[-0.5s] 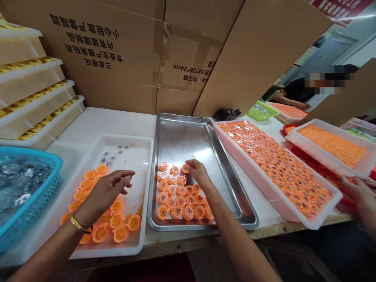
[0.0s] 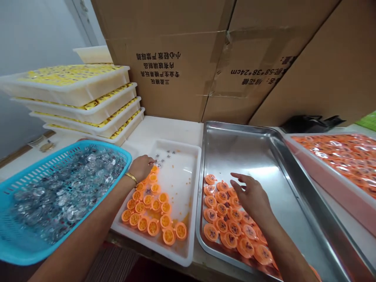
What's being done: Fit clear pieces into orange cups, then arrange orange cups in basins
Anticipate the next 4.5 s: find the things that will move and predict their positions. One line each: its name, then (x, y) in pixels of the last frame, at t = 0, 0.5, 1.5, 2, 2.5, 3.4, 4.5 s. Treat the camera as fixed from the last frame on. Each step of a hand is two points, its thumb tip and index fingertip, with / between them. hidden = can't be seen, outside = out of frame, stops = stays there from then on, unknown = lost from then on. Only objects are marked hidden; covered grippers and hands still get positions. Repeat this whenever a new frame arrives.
orange plastic cup: hidden hidden (174, 182) (186, 183) (188, 186) stops
small clear piece: hidden hidden (165, 163) (172, 175) (178, 181) (188, 185) hidden
left hand: (152, 164)/(154, 164) (166, 176)/(170, 169) (169, 164)/(170, 162) (173, 175)/(177, 169) (176, 180)/(181, 175) (192, 181)/(188, 177) (191, 181)/(190, 181)
right hand: (229, 181)/(227, 176) (182, 184)/(177, 177) (183, 182)/(180, 184) (190, 188)/(191, 191) (194, 192)/(193, 194) (193, 191)/(192, 193) (191, 187)/(189, 184)

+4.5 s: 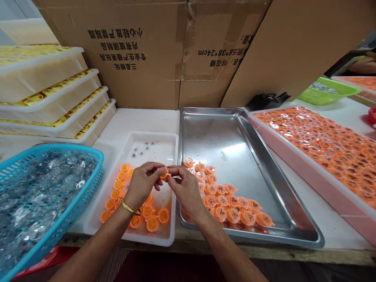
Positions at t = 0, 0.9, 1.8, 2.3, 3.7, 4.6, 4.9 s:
orange plastic cup: (164, 174) (167, 175) (196, 160) stops
orange plastic cup: hidden hidden hidden hidden (156, 174) (165, 173) (162, 174)
left hand: (166, 168)/(166, 168) (171, 175)/(173, 173) (135, 161)/(140, 159) (149, 167)/(151, 163) (139, 183)/(155, 169) (146, 175)/(149, 161) (148, 172)/(152, 165)
right hand: (167, 174)/(165, 171) (170, 176)/(170, 167) (197, 157)/(196, 157) (157, 173)/(154, 172) (163, 174)/(161, 175) (170, 173)/(170, 173) (166, 172)/(167, 171)

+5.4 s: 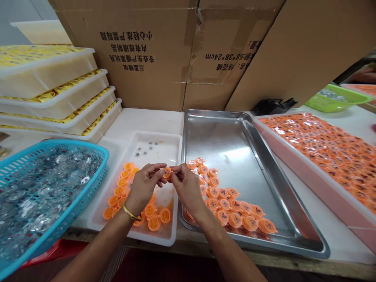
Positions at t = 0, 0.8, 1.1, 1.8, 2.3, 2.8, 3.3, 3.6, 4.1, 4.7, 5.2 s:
orange plastic cup: (167, 172) (168, 174) (168, 174) (189, 156) stops
orange plastic cup: hidden hidden hidden hidden (151, 192) (161, 184) (157, 182) (158, 175) (166, 173) (169, 173) (169, 174)
small clear piece: hidden hidden hidden hidden hidden hidden (146, 157) (148, 166) (155, 167) (167, 171) hidden
left hand: (165, 170)/(166, 166) (168, 171)/(168, 167) (168, 171)/(168, 170) (143, 171)/(146, 171) (142, 172)/(146, 176) (147, 155)/(149, 155) (145, 155)/(144, 158) (145, 160)/(146, 162) (150, 165)/(152, 162) (171, 169)/(166, 169) (171, 170)/(168, 168)
right hand: (172, 172)/(170, 172) (170, 173)/(174, 168) (175, 168)/(177, 164) (188, 153)/(186, 151) (156, 190)/(154, 190) (168, 173)/(160, 172) (164, 176)/(161, 179) (167, 174)/(163, 173) (174, 175)/(172, 176) (174, 176)/(173, 178) (171, 172)/(174, 167)

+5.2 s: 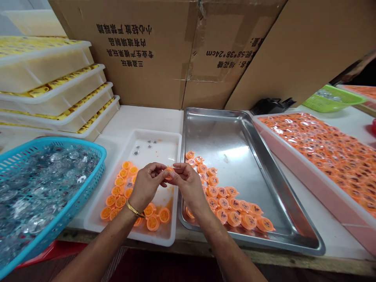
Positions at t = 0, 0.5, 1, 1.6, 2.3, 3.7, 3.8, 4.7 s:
orange plastic cup: (169, 174) (194, 156) (196, 155) stops
orange plastic cup: hidden hidden hidden (140, 180) (149, 174) (168, 172) (167, 172) (167, 177)
small clear piece: hidden hidden hidden hidden hidden (156, 173) (156, 170) (166, 172)
left hand: (170, 170)/(167, 168) (170, 168)/(169, 162) (135, 159)/(138, 158) (133, 177)/(133, 185) (142, 152)/(143, 153) (155, 167)/(156, 167) (155, 168)/(156, 167) (167, 172)/(170, 171)
right hand: (170, 172)/(173, 167) (195, 155)/(196, 151) (200, 151)/(199, 152) (145, 181)/(145, 179) (157, 176)/(154, 177) (172, 174)/(175, 176) (172, 174)/(174, 175) (172, 175)/(169, 176)

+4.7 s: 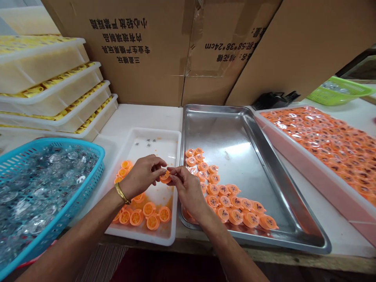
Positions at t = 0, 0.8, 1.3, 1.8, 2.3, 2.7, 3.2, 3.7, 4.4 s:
orange plastic cup: (166, 176) (163, 176) (166, 172) (165, 174) (213, 157) (208, 162) stops
orange plastic cup: hidden hidden hidden hidden hidden hidden hidden (133, 169) (152, 170)
left hand: (167, 170)/(169, 169) (165, 171)/(168, 173) (166, 172)/(165, 166) (169, 177)/(168, 174) (150, 161)/(151, 157) (145, 169)/(148, 167) (156, 172)/(156, 176) (113, 161)/(115, 160) (144, 176)/(149, 177)
right hand: (171, 174)/(169, 175) (163, 177)/(164, 167) (168, 172)/(171, 162) (168, 176)/(171, 166) (215, 154)/(214, 152) (209, 155)/(207, 152) (160, 166)/(155, 162) (141, 168)/(132, 167) (157, 166)/(155, 167)

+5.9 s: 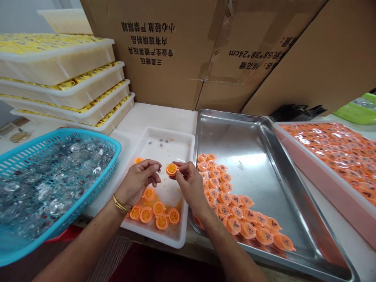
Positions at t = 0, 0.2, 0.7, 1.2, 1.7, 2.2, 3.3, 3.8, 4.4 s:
orange plastic cup: (172, 169) (174, 168) (172, 169) (175, 172) (171, 178) (171, 178) (220, 160) stops
small clear piece: (159, 170) (161, 167) (166, 166) (172, 170) hidden hidden hidden hidden hidden
left hand: (160, 165)/(161, 168) (162, 162)/(162, 164) (167, 165)/(168, 164) (172, 177)/(174, 173) (172, 172)/(175, 172) (174, 171)/(173, 176) (160, 167)/(162, 166) (136, 175)/(140, 178) (150, 165)/(151, 166)
right hand: (175, 170)/(178, 172) (177, 169)/(180, 171) (176, 170)/(179, 171) (178, 171)/(180, 172) (174, 176)/(174, 175) (173, 174)/(175, 176) (228, 159)/(227, 159) (202, 161)/(198, 157) (155, 189)/(157, 183)

